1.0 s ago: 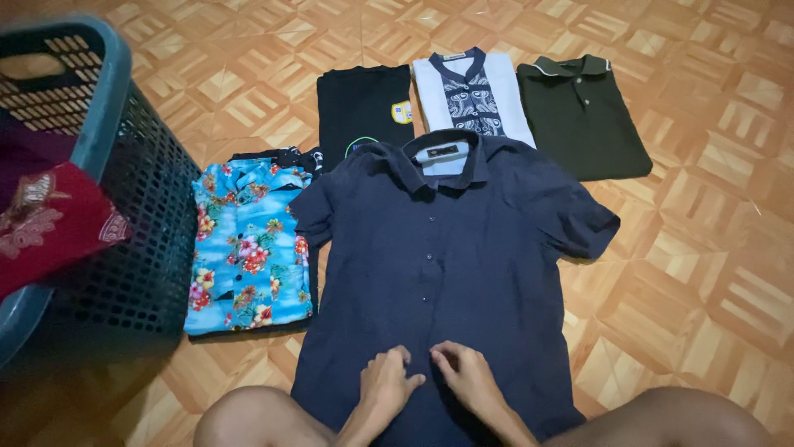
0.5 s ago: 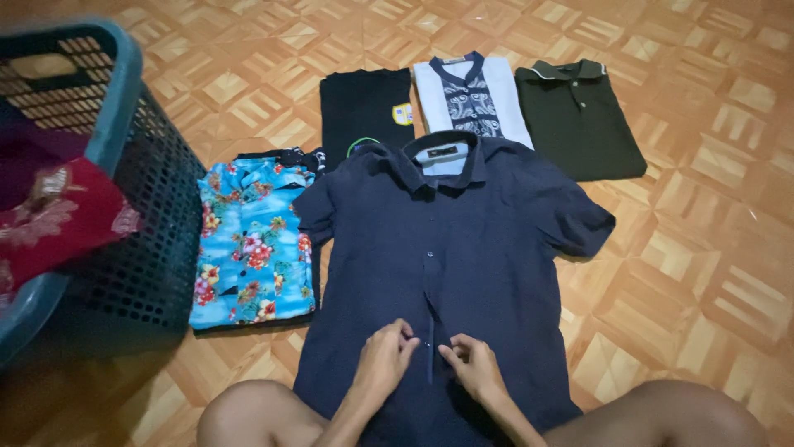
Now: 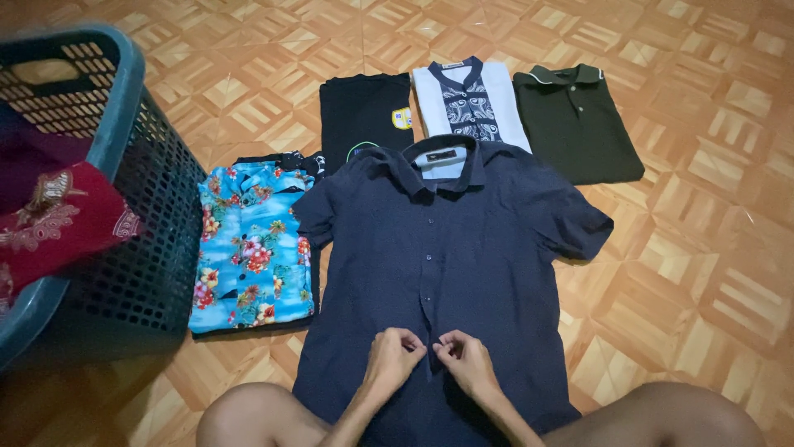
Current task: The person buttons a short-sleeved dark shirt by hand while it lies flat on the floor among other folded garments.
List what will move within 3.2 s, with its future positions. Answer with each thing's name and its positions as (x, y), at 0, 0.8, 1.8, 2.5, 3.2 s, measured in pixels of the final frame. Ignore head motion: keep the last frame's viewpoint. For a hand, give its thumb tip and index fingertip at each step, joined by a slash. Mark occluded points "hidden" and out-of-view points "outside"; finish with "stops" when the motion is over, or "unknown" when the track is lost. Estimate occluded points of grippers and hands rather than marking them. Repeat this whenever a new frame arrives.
right hand: (436, 345)/(440, 350) (430, 344)/(431, 345) stops

